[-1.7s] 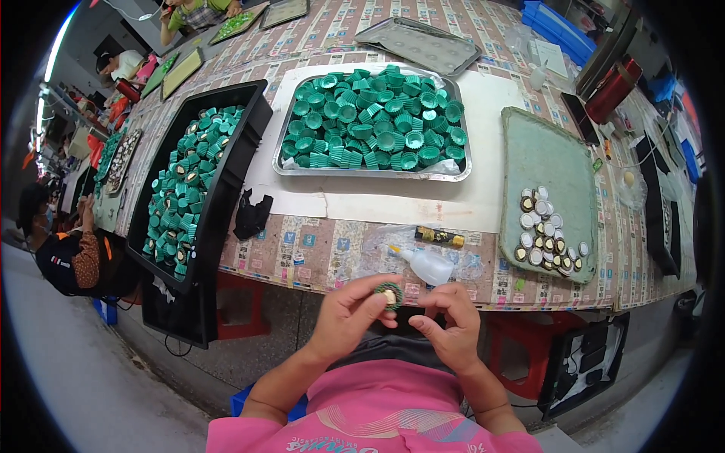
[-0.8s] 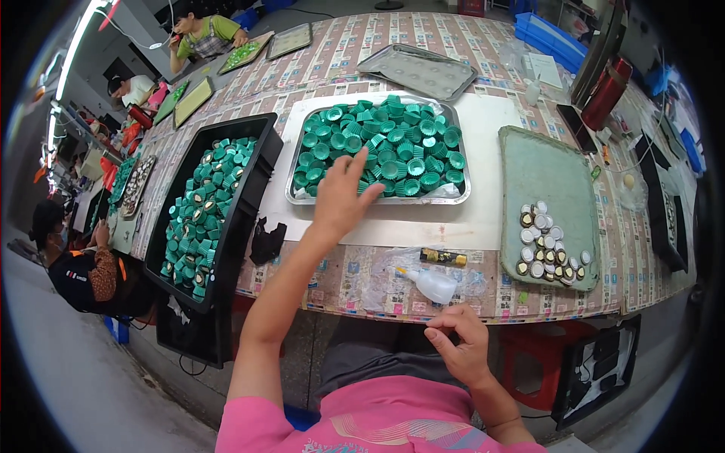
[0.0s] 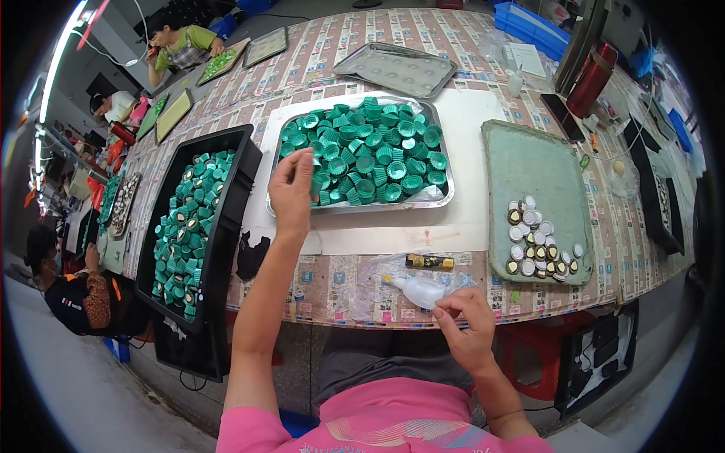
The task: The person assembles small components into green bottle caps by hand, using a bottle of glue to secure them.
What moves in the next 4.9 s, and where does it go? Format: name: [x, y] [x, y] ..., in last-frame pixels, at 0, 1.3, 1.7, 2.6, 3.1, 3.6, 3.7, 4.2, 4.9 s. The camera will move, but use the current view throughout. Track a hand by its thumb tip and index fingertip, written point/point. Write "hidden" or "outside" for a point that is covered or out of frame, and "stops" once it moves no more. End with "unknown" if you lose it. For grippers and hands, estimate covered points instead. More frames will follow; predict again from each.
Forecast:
white glue bottle: [421, 292] [426, 309] [441, 300] [439, 312] [435, 320] [431, 317] [430, 317] [435, 319] [408, 296]
green fluted cap: hidden hidden [307, 245] [316, 283] [337, 292] [346, 292] [348, 293] [342, 294] [360, 287]
green fluted cap: hidden hidden [307, 263] [311, 300] [318, 313] [330, 316] [332, 317] [331, 321] [352, 319]
green fluted cap: hidden hidden [305, 274] [307, 308] [324, 320] hidden hidden hidden hidden
left hand: [307, 158]/[310, 154] [267, 152]/[258, 141] [289, 232]/[310, 225] [301, 275]/[324, 267] [315, 282]/[341, 279] [325, 285]/[352, 287] [327, 285]/[353, 288] [336, 298]/[346, 283] [350, 297]/[358, 273]
right hand: [436, 312]/[439, 305] [383, 328]/[397, 310] [385, 315]/[405, 296] [351, 323]/[373, 309] [354, 328]/[375, 310] [359, 322]/[380, 302] [361, 321]/[380, 301] [368, 324]/[387, 308] [402, 301]/[415, 283]

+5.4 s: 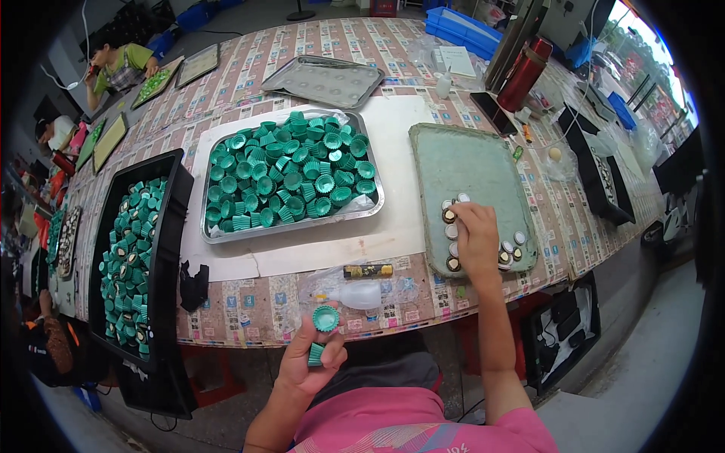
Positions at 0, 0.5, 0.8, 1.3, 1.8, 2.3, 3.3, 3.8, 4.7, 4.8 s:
white glue bottle: [358, 297] [358, 297] [358, 297] [358, 297] [358, 297] [358, 297] [358, 297] [340, 295] [369, 320] [373, 325]
green fluted cap: [325, 319] [310, 322] [308, 326] [307, 331] [308, 330] [96, 286] hidden hidden hidden hidden
green fluted cap: [316, 354] [293, 354] [292, 356] [294, 358] [307, 363] [302, 358] [289, 346] [245, 352] [264, 349] [268, 349]
green fluted cap: hidden hidden hidden hidden hidden hidden [276, 376] [242, 376] [255, 381] [259, 381]
round gold and black insert: [449, 215] [378, 270] [308, 330] [306, 333] [307, 332] [97, 285] hidden hidden hidden hidden
left hand: [295, 317]/[329, 304] [286, 320]/[311, 305] [287, 323]/[312, 309] [292, 328]/[315, 315] [311, 332]/[320, 316] [97, 293]/[92, 279] [271, 343]/[293, 334] [228, 346]/[248, 330] [254, 357]/[265, 334] [263, 361]/[268, 333]
right hand: [457, 222]/[454, 208] [389, 275]/[387, 263] [321, 341]/[314, 318] [319, 343]/[306, 320] [321, 342]/[312, 323] [312, 358]/[304, 346] [295, 363]/[286, 335] [304, 330]/[299, 309] [310, 359]/[321, 334] [305, 369]/[321, 342]

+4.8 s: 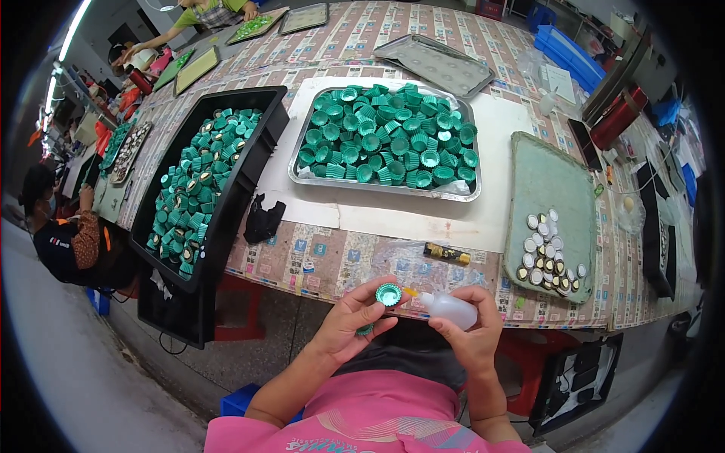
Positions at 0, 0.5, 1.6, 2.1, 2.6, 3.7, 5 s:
white glue bottle: [451, 309] [445, 312] [444, 316] [436, 291] [433, 281] stops
green fluted cap: [389, 294] [388, 298] [389, 298] [403, 283] [473, 295] [437, 293] [430, 296]
green fluted cap: [364, 328] [365, 331] hidden [376, 303] [461, 326] hidden hidden
round gold and black insert: hidden hidden hidden hidden [558, 257] [449, 301] [429, 297]
left hand: [383, 305]/[390, 278] [383, 310]/[390, 282] [391, 313]/[391, 285] [406, 299]/[402, 274] [468, 311]/[468, 276] [434, 305]/[439, 276] [431, 299]/[437, 278]
right hand: [429, 322]/[453, 297] [424, 319]/[446, 300] [430, 320]/[452, 303] [444, 293]/[462, 278] [554, 259]/[556, 246] [453, 308]/[452, 287] [441, 311]/[445, 295]

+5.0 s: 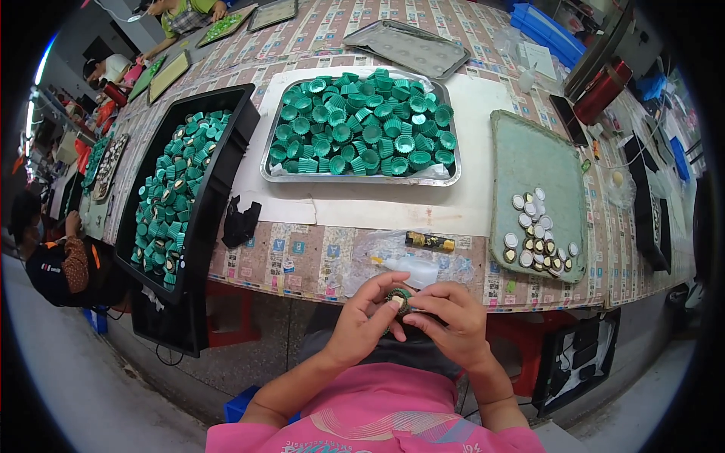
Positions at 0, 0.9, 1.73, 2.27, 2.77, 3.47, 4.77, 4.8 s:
white glue bottle: [415, 272] [415, 272] [439, 290] [450, 314] [446, 309] [447, 310] [417, 275] [417, 275]
green fluted cap: [399, 300] [121, 218] hidden hidden hidden hidden hidden hidden
green fluted cap: hidden hidden [348, 270] [402, 290] [408, 295] [397, 292] [448, 301] [446, 300]
round gold and black insert: [398, 301] [122, 217] hidden hidden hidden hidden hidden hidden
left hand: [400, 304]/[407, 279] [120, 209]/[111, 197] [327, 270]/[346, 241] [382, 287]/[406, 269] [390, 291]/[412, 277] [394, 300]/[397, 273] [449, 318]/[446, 281] [447, 317]/[444, 281]
right hand: [412, 316]/[414, 300] [414, 332]/[416, 325] [428, 295]/[445, 274] [446, 325]/[471, 298] [447, 321]/[470, 296] [443, 319]/[466, 297] [549, 240]/[548, 227] [550, 240]/[547, 226]

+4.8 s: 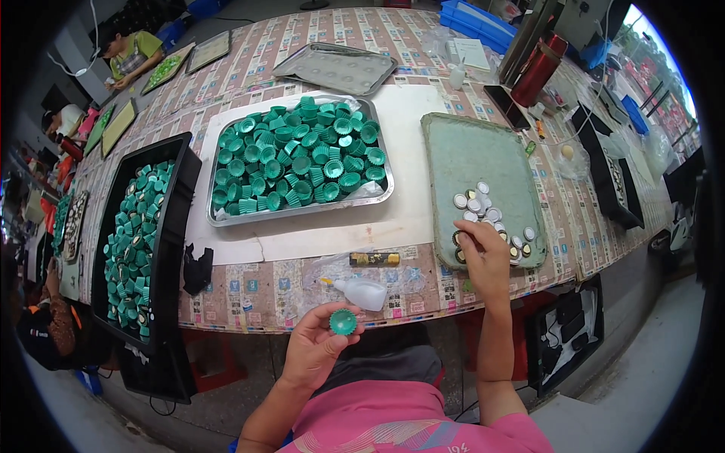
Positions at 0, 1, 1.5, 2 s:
green fluted cap: [343, 323] [316, 328] [326, 329] [325, 334]
round gold and black insert: [459, 237] [318, 329] [330, 329] [329, 336]
left hand: [344, 340]/[341, 305] [310, 337]/[320, 307] [321, 338]/[330, 307] [326, 343]/[333, 312]
right hand: [462, 241]/[457, 228] [321, 341]/[317, 319] [332, 341]/[328, 319] [331, 348]/[328, 326]

